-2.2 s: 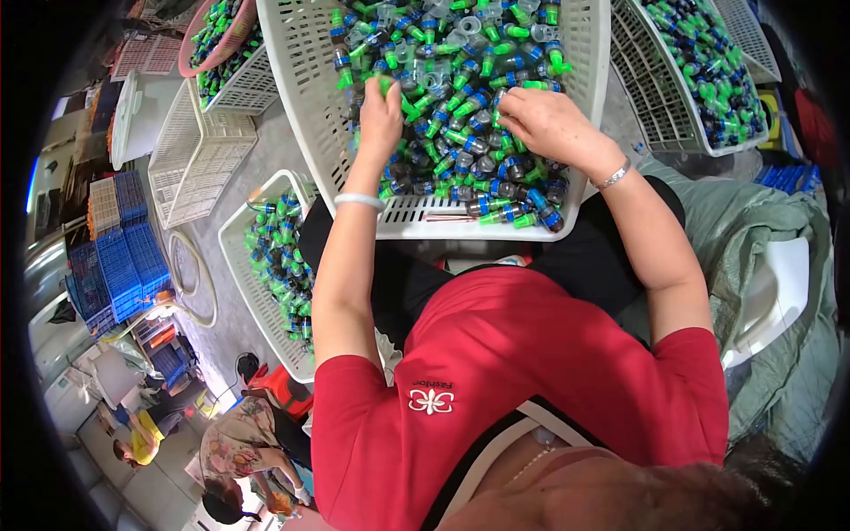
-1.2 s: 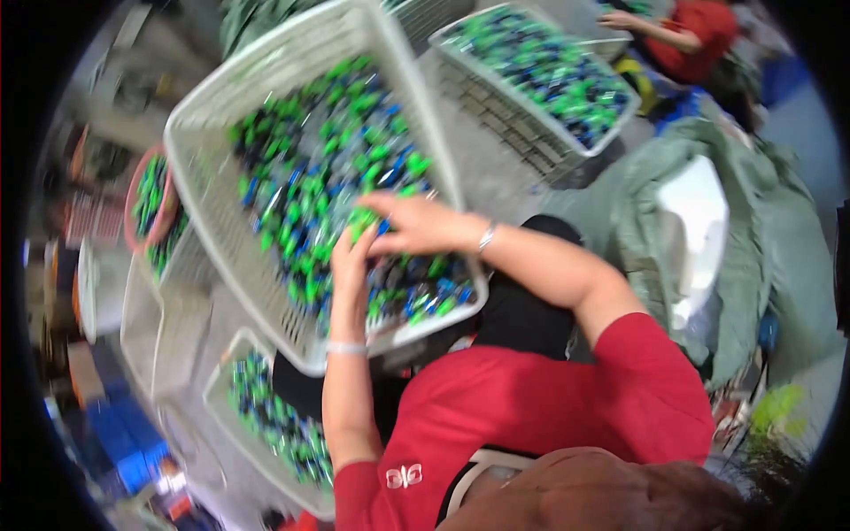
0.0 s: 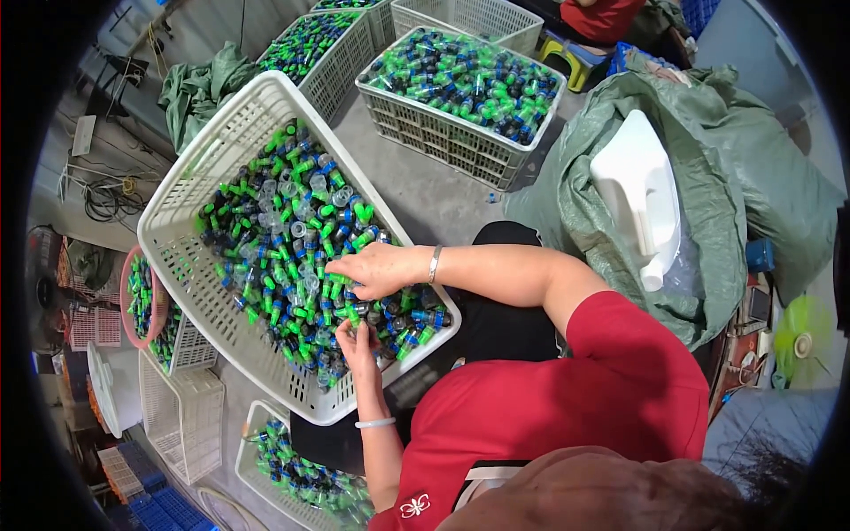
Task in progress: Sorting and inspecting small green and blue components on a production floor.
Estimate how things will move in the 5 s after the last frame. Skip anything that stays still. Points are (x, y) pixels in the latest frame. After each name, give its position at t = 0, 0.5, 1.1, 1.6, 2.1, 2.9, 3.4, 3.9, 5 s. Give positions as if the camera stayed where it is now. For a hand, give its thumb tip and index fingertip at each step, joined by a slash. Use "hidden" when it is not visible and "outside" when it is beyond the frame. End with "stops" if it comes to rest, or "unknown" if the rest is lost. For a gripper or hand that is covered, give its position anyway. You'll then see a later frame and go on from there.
green and blue component: (353, 320) (387, 336) (387, 343) (380, 341) (338, 360) (364, 360) (374, 367) (347, 381) hidden
clear plastic cap: hidden hidden hidden hidden (307, 292) (367, 349) (381, 360) (350, 372) hidden
left hand: (363, 323)/(355, 317) (395, 345)/(379, 338) (393, 345)/(379, 337) (388, 348)/(374, 340) (344, 369)/(330, 362) (358, 370)/(364, 360) (372, 376)/(369, 363) (347, 393)/(339, 384) (320, 361)/(309, 355)
right hand: (358, 288)/(330, 267) (373, 294)/(346, 282) (374, 295)/(355, 288) (357, 279)/(346, 266) (308, 302)/(304, 287) (371, 363)/(364, 346) (386, 372)/(372, 353) (360, 362)/(357, 345) (362, 312)/(350, 296)

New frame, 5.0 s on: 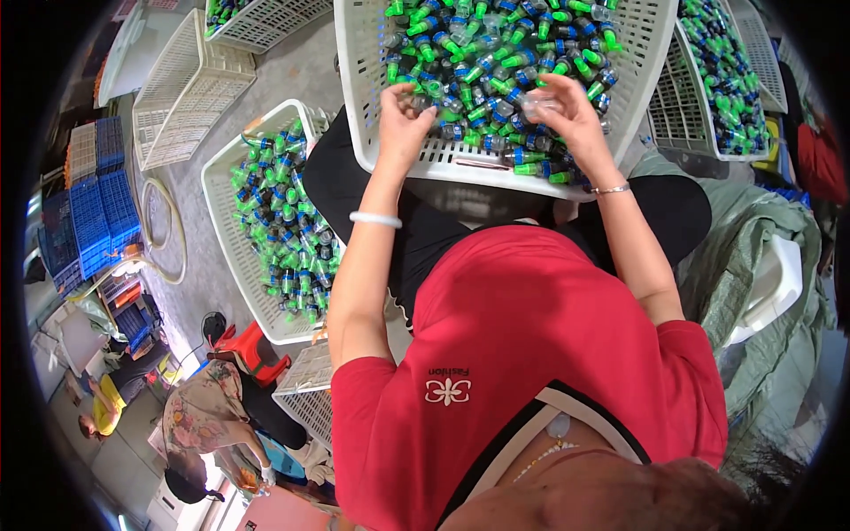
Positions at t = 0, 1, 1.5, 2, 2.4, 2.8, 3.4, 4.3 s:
green and blue component: (417, 104) (506, 135) (331, 171) hidden hidden hidden hidden hidden
clear plastic cap: (537, 106) (523, 132) (335, 162) hidden hidden hidden hidden hidden
green and blue component: hidden hidden hidden hidden (458, 117) (482, 141) (493, 165) hidden
clear plastic cap: hidden hidden hidden (451, 106) (495, 122) (499, 137) (505, 162) hidden
left hand: (427, 105)/(419, 91) (509, 152)/(503, 126) (341, 184)/(321, 172) (427, 128)/(428, 122) (453, 119)/(446, 100) (480, 157)/(470, 135) (486, 180)/(486, 145) (428, 112)/(417, 93)
right hand: (542, 104)/(539, 80) (514, 140)/(522, 130) (482, 130)/(491, 124) (470, 116)/(460, 103) (511, 131)/(510, 110) (509, 153)/(519, 126) (496, 168)/(500, 147) (445, 84)/(447, 73)

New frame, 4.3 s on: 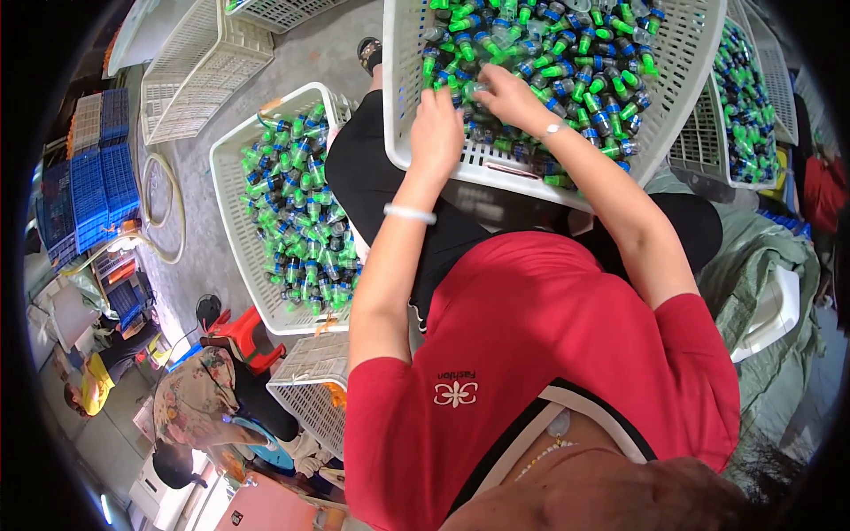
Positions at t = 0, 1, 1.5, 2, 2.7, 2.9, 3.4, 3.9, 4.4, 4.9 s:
green and blue component: hidden (505, 134) (515, 166) (510, 170) (390, 156) (295, 186) hidden hidden hidden hidden
clear plastic cap: (475, 90) (525, 130) (523, 168) (519, 170) (401, 150) hidden hidden hidden hidden hidden
green and blue component: hidden hidden hidden hidden hidden hidden hidden (523, 118) (524, 126) (529, 160)
clear plastic cap: hidden hidden hidden hidden hidden hidden (531, 92) (540, 116) (533, 124) (428, 139)
left hand: (460, 112)/(451, 92) (495, 103)/(487, 103) (507, 123)/(505, 111) (493, 131)/(499, 129) (366, 145)/(356, 139) (313, 171)/(297, 168) (445, 104)/(439, 95) (531, 131)/(511, 108) (522, 141)/(512, 124) (526, 172)/(531, 144)
right hand: (478, 86)/(481, 75) (534, 134)/(533, 119) (524, 176)/(534, 153) (519, 186)/(529, 155) (494, 94)/(495, 73) (502, 53)/(495, 29) (527, 100)/(533, 82) (534, 89)/(540, 95) (535, 119)/(536, 110) (537, 161)/(552, 149)

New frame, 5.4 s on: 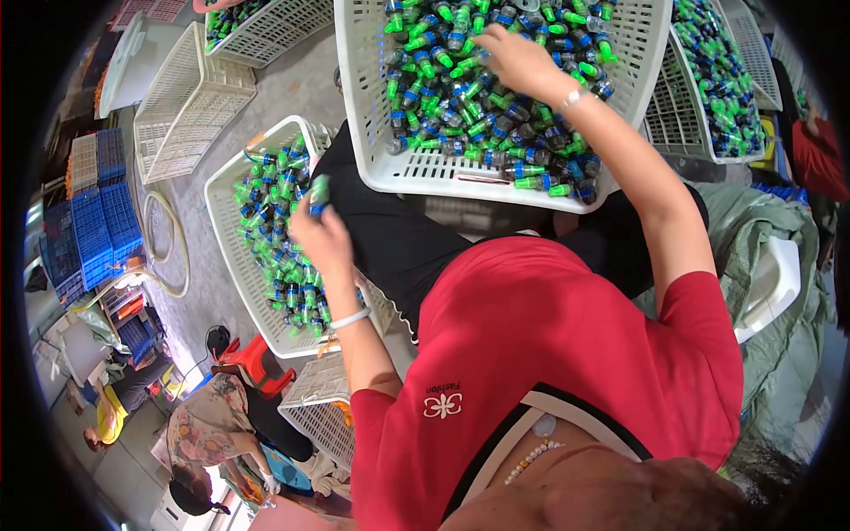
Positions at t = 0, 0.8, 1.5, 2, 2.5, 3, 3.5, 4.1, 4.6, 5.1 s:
green and blue component: hidden hidden (487, 127) (496, 139) (468, 134) (466, 146) (284, 235) hidden hidden hidden
clear plastic cap: hidden (543, 85) (504, 127) (511, 138) (482, 130) (484, 145) hidden hidden hidden hidden
green and blue component: hidden hidden hidden hidden hidden hidden hidden hidden (450, 119) (493, 150)
clear plastic cap: hidden hidden hidden hidden hidden hidden hidden hidden (514, 122) (511, 145)
left hand: (329, 208)/(309, 193) (457, 123)/(448, 106) (475, 114)/(486, 120) (482, 139)/(479, 132) (459, 136)/(456, 126) (462, 147)/(458, 132) (323, 193)/(312, 185) (480, 82)/(473, 62) (446, 112)/(437, 104) (498, 162)/(486, 144)
right hand: (481, 63)/(479, 42) (532, 87)/(538, 73) (506, 125)/(510, 110) (500, 151)/(500, 133) (475, 137)/(477, 120) (476, 164)/(469, 130) (546, 5)/outside (508, 113)/(505, 96) (507, 135)/(511, 108) (507, 154)/(500, 136)

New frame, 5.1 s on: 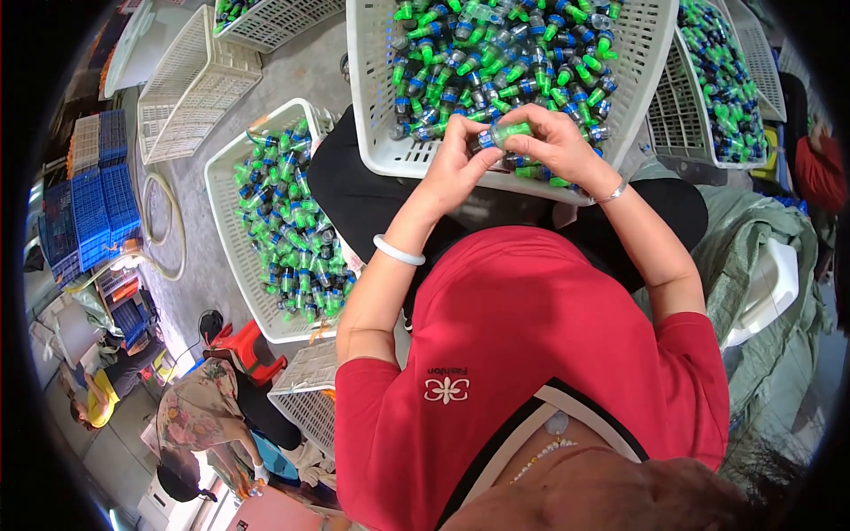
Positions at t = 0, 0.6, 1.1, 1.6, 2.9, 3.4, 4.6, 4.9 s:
green and blue component: (495, 137) (496, 162) (308, 183) hidden hidden hidden hidden hidden
clear plastic cap: (513, 133) (506, 162) (313, 171) hidden hidden hidden hidden hidden
green and blue component: hidden hidden hidden hidden (507, 126) (502, 150) hidden hidden
clear plastic cap: hidden hidden hidden hidden (523, 126) (512, 150) hidden hidden
left hand: (499, 149)/(488, 131) (490, 162)/(494, 156) (314, 189)/(297, 179) (458, 119)/(463, 107) (508, 143)/(499, 119) (498, 157)/(492, 132) (377, 154)/(367, 142) (456, 74)/(450, 58)
right hand: (509, 141)/(503, 124) (508, 181)/(508, 147) (567, 44)/(568, 20) (597, 28)/(594, 15) (520, 131)/(515, 110) (506, 144)/(508, 142) (482, 35)/(475, 18) (506, 85)/(502, 65)

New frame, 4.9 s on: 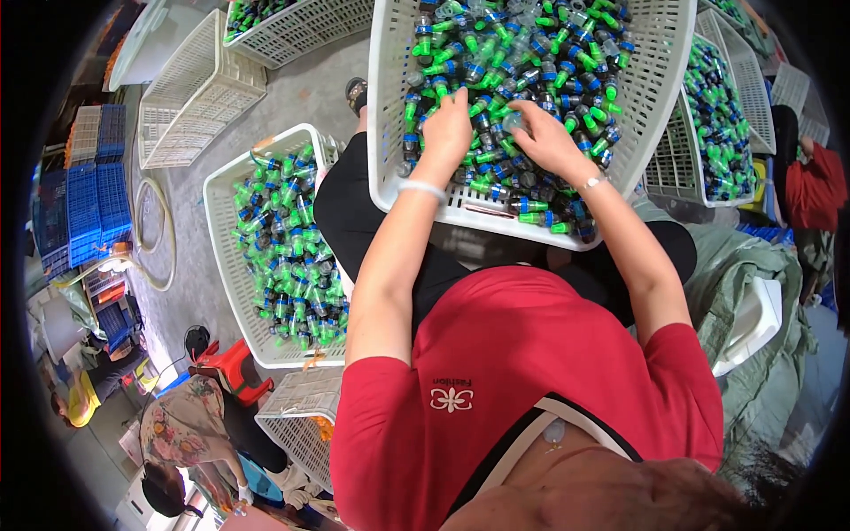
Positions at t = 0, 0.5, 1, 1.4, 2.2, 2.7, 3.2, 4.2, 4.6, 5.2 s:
green and blue component: hidden (433, 134) (498, 179) (509, 189) (438, 193) hidden hidden hidden hidden hidden
clear plastic cap: (514, 123) (533, 151) (516, 176) (524, 184) (454, 186) hidden hidden hidden hidden hidden
green and blue component: hidden hidden hidden hidden hidden hidden hidden (509, 186) (490, 183) (413, 188)
clear plastic cap: hidden hidden hidden hidden hidden hidden (533, 105) (522, 187) (505, 183) (428, 180)
left hand: (467, 114)/(463, 97) (439, 136)/(429, 122) (498, 186)/(494, 171) (518, 201)/(506, 178) (438, 206)/(424, 183) (408, 184)/(402, 171) (425, 103)/(425, 83) (506, 200)/(505, 167) (483, 196)/(476, 170) (408, 204)/(397, 185)
right hand: (516, 130)/(513, 110) (538, 160)/(541, 143) (528, 173)/(521, 165) (530, 182)/(523, 176) (478, 188)/(473, 151) (496, 65)/(482, 48) (536, 106)/(536, 89) (523, 185)/(523, 187) (502, 188)/(509, 174) (495, 156)/(494, 122)

